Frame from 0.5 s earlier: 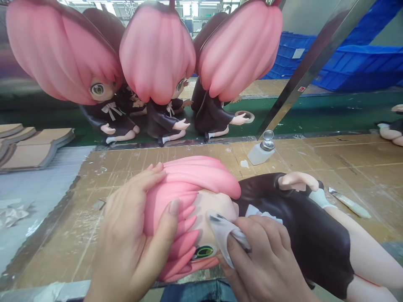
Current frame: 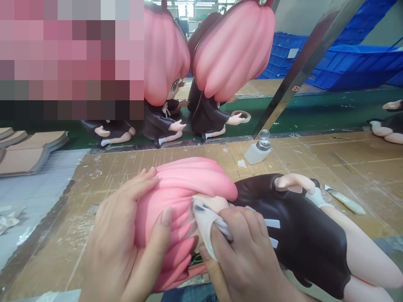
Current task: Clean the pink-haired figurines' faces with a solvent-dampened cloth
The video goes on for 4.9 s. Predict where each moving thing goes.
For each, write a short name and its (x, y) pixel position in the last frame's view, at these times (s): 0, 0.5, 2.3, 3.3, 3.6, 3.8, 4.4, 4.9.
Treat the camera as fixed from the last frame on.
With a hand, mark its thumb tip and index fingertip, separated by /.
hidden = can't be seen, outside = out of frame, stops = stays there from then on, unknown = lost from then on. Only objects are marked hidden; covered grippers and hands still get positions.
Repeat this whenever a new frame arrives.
pink-haired figurine with one painted eye: (242, 215) (243, 215) (243, 219) (241, 215) (246, 220) (244, 223) (245, 225) (242, 221)
stained white cloth: (210, 223) (222, 226) (248, 249) (226, 224) (233, 222) (230, 228) (245, 218) (226, 215)
left hand: (163, 214)/(159, 177) (162, 220)/(158, 179) (157, 218)/(158, 183) (161, 204)/(162, 176) (163, 199)/(164, 172) (163, 197)/(162, 172) (167, 192)/(164, 171) (168, 194)/(164, 174)
right hand: (204, 240)/(206, 233) (214, 243)/(215, 229) (243, 254)/(234, 250) (223, 239)/(216, 230) (233, 233)/(226, 220) (230, 243)/(225, 231) (242, 235)/(237, 226) (221, 237)/(217, 221)

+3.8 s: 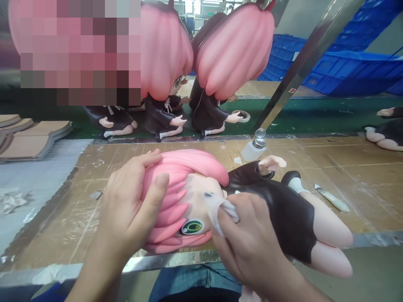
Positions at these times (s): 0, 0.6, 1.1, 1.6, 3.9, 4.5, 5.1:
pink-haired figurine with one painted eye: (230, 201) (231, 205) (228, 200) (227, 199) hidden (203, 239) (205, 240)
stained white cloth: (220, 210) (233, 202) (217, 199) (201, 193) (286, 196) (225, 213) (220, 206)
right hand: (218, 221)/(215, 212) (229, 216)/(226, 209) (211, 216)/(209, 204) (202, 213)/(198, 200) (283, 207)/(273, 201) (225, 218)/(217, 214) (220, 214)/(215, 210)

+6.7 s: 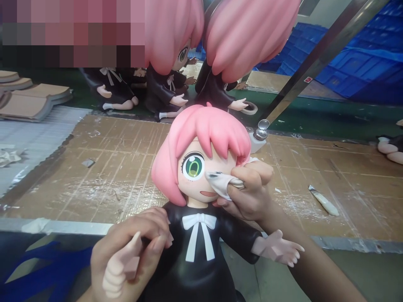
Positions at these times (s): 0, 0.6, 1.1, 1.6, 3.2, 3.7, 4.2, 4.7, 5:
pink-haired figurine with one painted eye: (199, 216) (200, 215) (203, 216) (203, 219) (183, 210) (191, 197) (172, 202) stops
stained white cloth: (225, 185) (228, 195) (232, 194) (233, 195) hidden hidden (397, 271) hidden hidden
left hand: (159, 231)/(164, 248) (160, 233)/(162, 247) (163, 232)/(165, 245) (162, 231)/(160, 248) (145, 210)/(139, 219) (152, 200)/(151, 202) (204, 221)/(216, 171) unknown
right hand: (219, 201)/(217, 189) (227, 210)/(223, 200) (230, 204)/(225, 194) (233, 204)/(229, 196) unknown

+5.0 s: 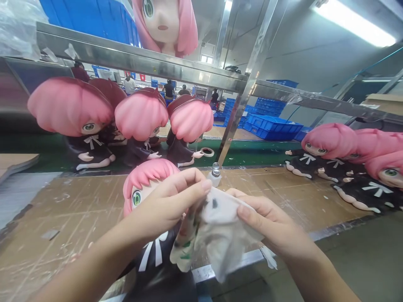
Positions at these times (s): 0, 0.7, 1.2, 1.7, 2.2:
stained white cloth: (215, 231) (216, 233) (220, 241) (223, 244) (229, 247)
left hand: (211, 182)/(203, 197) (223, 193)/(212, 209) (224, 200)/(210, 207) (214, 196)/(201, 209) (222, 218)/(214, 225)
right hand: (235, 208)/(221, 221) (232, 198)/(222, 202) (235, 204)/(229, 207) (231, 212)/(222, 230) (246, 216)/(213, 218)

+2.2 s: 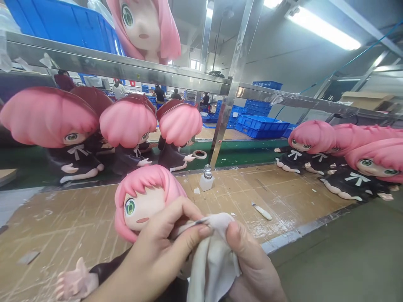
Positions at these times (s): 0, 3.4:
stained white cloth: (212, 253) (162, 199)
right hand: (227, 220)/(197, 225) (166, 203)/(160, 201)

